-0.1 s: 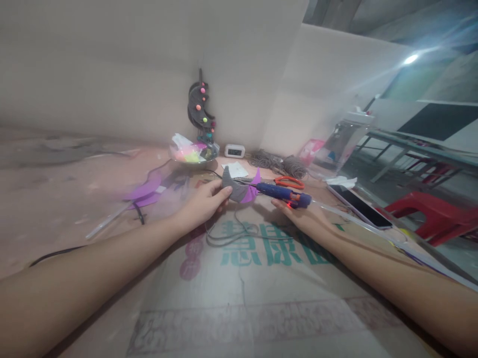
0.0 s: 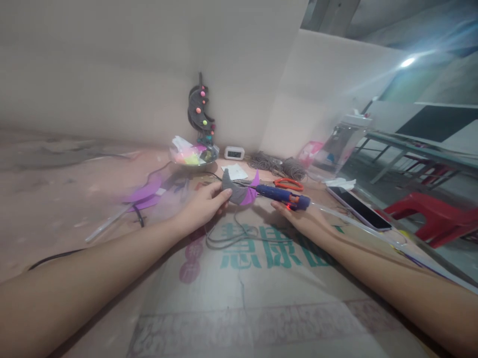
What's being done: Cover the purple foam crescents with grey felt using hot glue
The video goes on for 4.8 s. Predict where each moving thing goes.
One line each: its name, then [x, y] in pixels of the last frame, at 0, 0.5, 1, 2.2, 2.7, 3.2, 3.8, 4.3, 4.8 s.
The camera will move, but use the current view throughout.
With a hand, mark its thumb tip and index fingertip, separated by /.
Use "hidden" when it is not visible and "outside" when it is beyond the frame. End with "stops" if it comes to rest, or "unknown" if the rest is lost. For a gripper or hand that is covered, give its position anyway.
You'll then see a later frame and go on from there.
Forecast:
purple foam crescent partly wrapped in grey yarn: [243, 195] [245, 189] [253, 199] [242, 176] [196, 114] [193, 97] [250, 170] [253, 189] [257, 198]
blue hot glue gun: [282, 196] [312, 169] [265, 147] [248, 159] stops
strand of grey yarn: [226, 236] [226, 236] [226, 236] [243, 207] [276, 211] [296, 176] [253, 202] [247, 215] [245, 217]
left hand: [234, 192]/[228, 201] [230, 187]/[223, 198] [238, 193]/[231, 203] [236, 188]/[235, 198] [196, 126]/[197, 136] [187, 112]/[190, 119] [241, 179]/[230, 188] [247, 192]/[244, 195] [249, 201]/[248, 201]
right hand: [272, 201]/[274, 201] [304, 171]/[296, 188] [261, 156]/[264, 157] [242, 205]/[244, 216] [277, 220]/[271, 222] [290, 178]/[292, 180] [250, 209]/[247, 223] [244, 226]/[248, 231] [246, 228]/[250, 230]

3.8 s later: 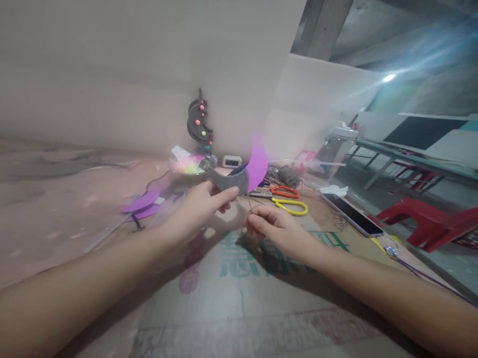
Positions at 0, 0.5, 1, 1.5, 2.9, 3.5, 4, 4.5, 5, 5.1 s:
purple foam crescent partly wrapped in grey yarn: [247, 180] [250, 198] [255, 206] [253, 197] [250, 184] [250, 205] [251, 207] [255, 222] [260, 239] [264, 243]
strand of grey yarn: [251, 211] [245, 223] [243, 225] [247, 227] [248, 212] [256, 211] [265, 194] [271, 197] [271, 202] [272, 204]
left hand: [239, 189]/[229, 198] [245, 201]/[242, 204] [247, 210]/[246, 210] [244, 207]/[241, 201] [246, 197]/[248, 204] [236, 211]/[235, 218] [236, 210]/[236, 211] [236, 221]/[236, 226] [240, 234]/[237, 239] [239, 236]/[238, 240]
right hand: [249, 217]/[246, 231] [243, 235]/[247, 239] [245, 236]/[248, 239] [244, 252]/[257, 243] [245, 218]/[243, 233] [261, 212]/[259, 215] [278, 191]/[272, 194] [280, 188]/[276, 191] [275, 187]/[273, 191] [275, 185]/[275, 189]

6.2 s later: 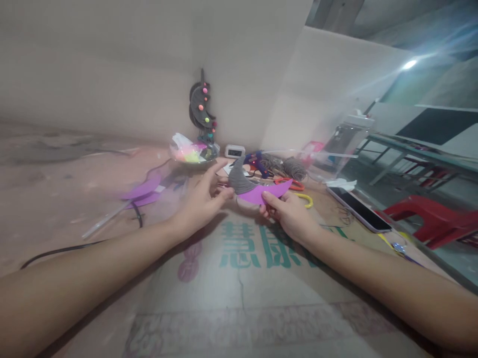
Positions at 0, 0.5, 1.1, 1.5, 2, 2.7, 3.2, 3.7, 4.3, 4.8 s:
purple foam crescent partly wrapped in grey yarn: [252, 192] [252, 198] [256, 198] [256, 198] [257, 197] [249, 202] [253, 211] [255, 212] [249, 193] [254, 202]
strand of grey yarn: hidden hidden hidden hidden hidden hidden [256, 197] [255, 197] [264, 207] hidden
left hand: [235, 190]/[230, 164] [240, 203]/[245, 190] [240, 207]/[247, 195] [237, 206]/[246, 195] [236, 209]/[248, 192] [234, 190]/[237, 194] [240, 198]/[242, 203] [242, 200]/[242, 208] [236, 191]/[233, 198] [247, 204]/[244, 200]
right hand: [263, 192]/[263, 206] [260, 197]/[257, 208] [257, 202]/[254, 217] [257, 202]/[254, 217] [256, 201]/[255, 217] [264, 205]/[268, 191] [258, 200]/[256, 203] [258, 199]/[257, 201] [270, 203]/[266, 187] [253, 205]/[253, 208]

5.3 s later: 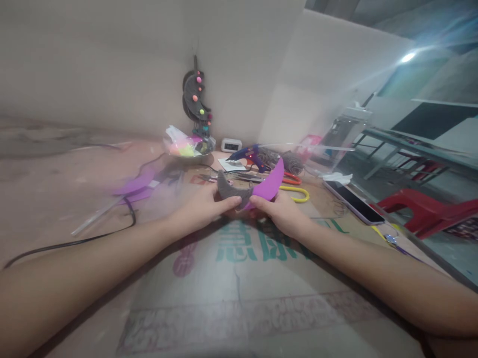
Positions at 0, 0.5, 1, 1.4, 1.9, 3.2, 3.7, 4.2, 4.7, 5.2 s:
purple foam crescent partly wrapped in grey yarn: [251, 197] [251, 197] [251, 200] [251, 202] [257, 216] [254, 211] [248, 206] [248, 209] stops
small thread snips: [212, 178] [212, 178] [212, 178] [212, 178] [212, 178] [278, 142] [285, 196] [263, 202] [261, 206] [261, 207]
left hand: [244, 198]/[242, 196] [242, 198]/[238, 205] [243, 197]/[245, 194] [243, 201]/[244, 200] [247, 214]/[249, 214] [242, 207]/[241, 211] [243, 202]/[237, 201] [247, 209]/[244, 211] stops
right hand: [249, 199]/[249, 205] [245, 206]/[251, 213] [251, 196]/[250, 203] [248, 199]/[248, 198] [293, 160]/[274, 176] [285, 151]/[274, 151] [281, 207]/[276, 187] [270, 212]/[264, 200] [269, 213]/[262, 202] [269, 213]/[261, 204]

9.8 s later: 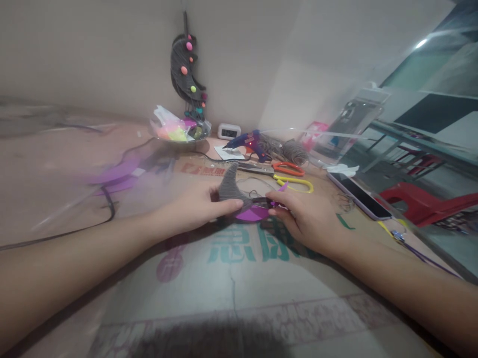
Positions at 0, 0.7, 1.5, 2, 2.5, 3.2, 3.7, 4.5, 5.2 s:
purple foam crescent partly wrapped in grey yarn: [246, 206] [244, 208] [245, 209] [245, 209] [246, 196] [246, 195] [247, 195] [248, 198] [248, 201]
left hand: [245, 203]/[242, 205] [244, 203]/[243, 207] [244, 204]/[242, 207] [244, 204]/[238, 211] [243, 197]/[234, 198] [245, 198]/[236, 200] [245, 199]/[237, 202] [242, 198]/[236, 202] [241, 203]/[237, 207]
right hand: [271, 209]/[269, 199] [269, 212]/[266, 204] [270, 211]/[267, 204] [270, 215]/[265, 204] [268, 204]/[265, 212] [266, 203]/[262, 212] [266, 203]/[259, 209] [272, 209]/[259, 189] [270, 206]/[262, 194]

